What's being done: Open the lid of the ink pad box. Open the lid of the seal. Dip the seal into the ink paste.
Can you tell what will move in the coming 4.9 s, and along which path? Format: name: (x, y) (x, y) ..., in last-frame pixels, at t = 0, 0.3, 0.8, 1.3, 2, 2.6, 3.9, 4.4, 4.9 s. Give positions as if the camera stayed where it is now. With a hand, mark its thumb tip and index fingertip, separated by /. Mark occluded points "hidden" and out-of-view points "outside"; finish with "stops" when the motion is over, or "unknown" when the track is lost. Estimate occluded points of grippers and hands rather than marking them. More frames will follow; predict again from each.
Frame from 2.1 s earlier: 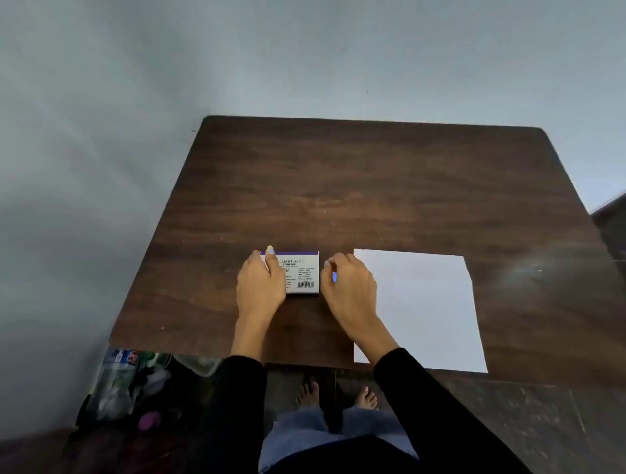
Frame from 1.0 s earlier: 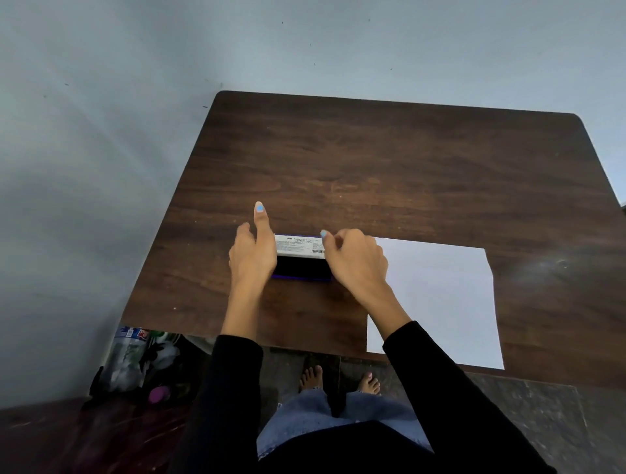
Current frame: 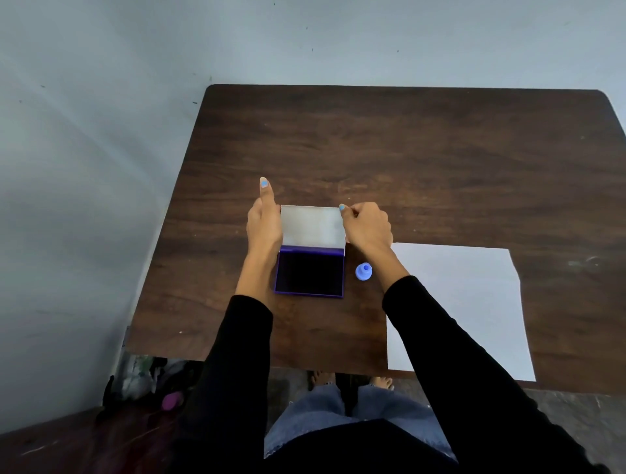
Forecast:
small blue seal stamp: (364, 270) (364, 270) (364, 270) (366, 268) (373, 263) (369, 265) (334, 245) (293, 266) (291, 270)
round blue seal cap: (363, 275) (363, 275) (363, 275) (365, 275) (368, 277) (364, 276) hidden (373, 288) (373, 288)
left hand: (261, 178)/(282, 202) (262, 186)/(272, 197) (358, 274)/(338, 243) (365, 276)/(350, 257) (374, 274)/(358, 264) (371, 277)/(359, 265) (340, 298)/(270, 262) (323, 292)/(272, 261) (318, 289)/(272, 260)
right hand: (345, 204)/(346, 228) (355, 196)/(351, 201) (366, 251)/(370, 241) (367, 270)/(368, 265) (364, 261)/(374, 260) (371, 268)/(367, 249) (331, 241)/(335, 233) (291, 267)/(290, 251) (285, 273)/(294, 265)

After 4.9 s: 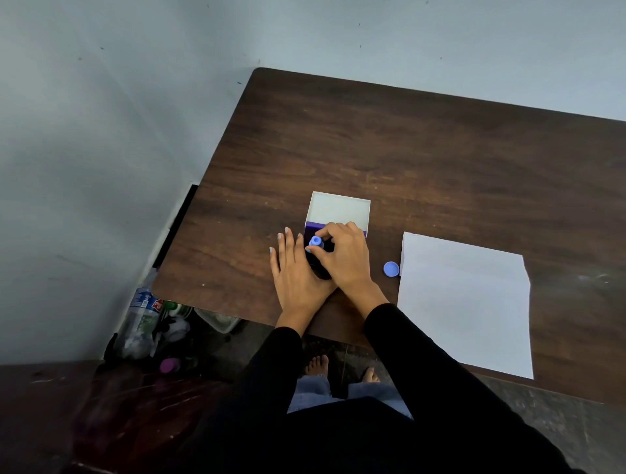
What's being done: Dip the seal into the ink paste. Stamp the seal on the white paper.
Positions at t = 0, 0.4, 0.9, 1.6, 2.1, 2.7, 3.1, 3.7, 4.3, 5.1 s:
small blue seal stamp: (315, 242) (317, 242) (422, 195) (440, 231) (425, 236) (417, 237) (416, 236) (416, 236) (463, 221) (494, 210)
left hand: (337, 265)/(296, 233) (337, 265)/(297, 232) (404, 270)/(396, 249) (413, 260)/(409, 232) (406, 262)/(405, 232) (406, 259)/(402, 233) (405, 257)/(403, 233) (404, 257)/(403, 233) (411, 264)/(405, 232) (392, 276)/(384, 251)
right hand: (309, 245)/(318, 238) (313, 243)/(317, 235) (420, 191)/(433, 187) (443, 226)/(448, 224) (420, 234)/(433, 231) (412, 237)/(424, 232) (410, 236)/(420, 232) (410, 234)/(418, 234) (455, 216)/(467, 219) (492, 203)/(503, 208)

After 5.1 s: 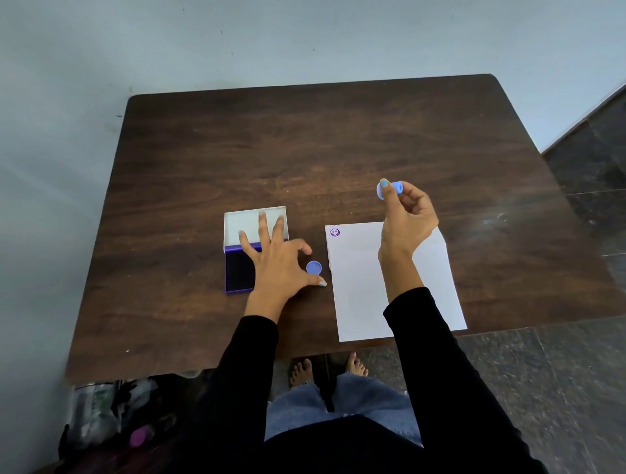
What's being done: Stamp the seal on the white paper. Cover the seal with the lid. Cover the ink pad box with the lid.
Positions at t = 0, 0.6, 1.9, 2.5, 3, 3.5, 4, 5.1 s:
purple ink pad box with white hinged lid: (250, 241) (250, 241) (250, 241) (250, 241) (250, 241) (252, 239) (246, 236) (252, 267)
small blue seal stamp: (389, 189) (353, 174) (296, 214) (311, 246) (309, 247) (309, 247) (309, 247) hidden
round blue seal cap: (314, 268) (297, 221) (291, 221) (310, 252) (310, 251) (310, 251) (310, 251) hidden
left hand: (323, 275)/(310, 253) (307, 223)/(299, 211) (300, 226)/(285, 214) (258, 225)/(245, 215) (204, 204)/(225, 226) (211, 191)/(226, 228) (199, 184)/(211, 212) (204, 232)/(216, 266)
right hand: (386, 182)/(398, 184) (351, 168)/(359, 166) (299, 211)/(296, 202) (313, 246)/(306, 239) (308, 205)/(303, 196) (287, 217)/(282, 213) (276, 185)/(281, 208) (287, 263)/(287, 256)

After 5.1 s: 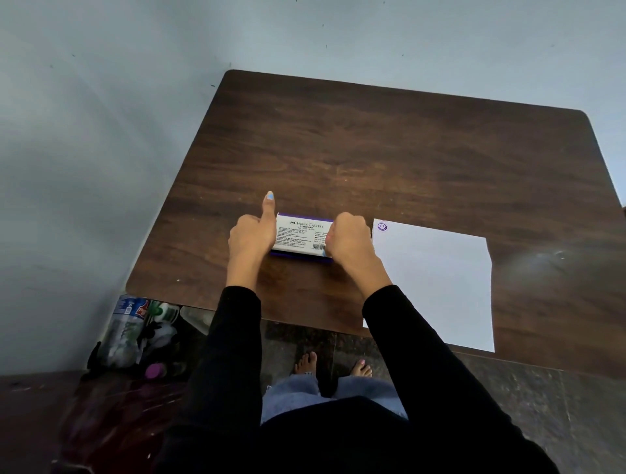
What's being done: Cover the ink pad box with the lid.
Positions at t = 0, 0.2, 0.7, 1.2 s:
purple ink pad box with white hinged lid: (301, 236) (302, 237) (306, 238) (315, 239)
left hand: (269, 193)/(268, 228) (270, 198)/(267, 233) (274, 197)/(270, 234) (300, 195)/(292, 210)
right hand: (332, 242)/(333, 236) (331, 244)/(332, 237) (341, 216)/(343, 215) (354, 238)/(351, 230)

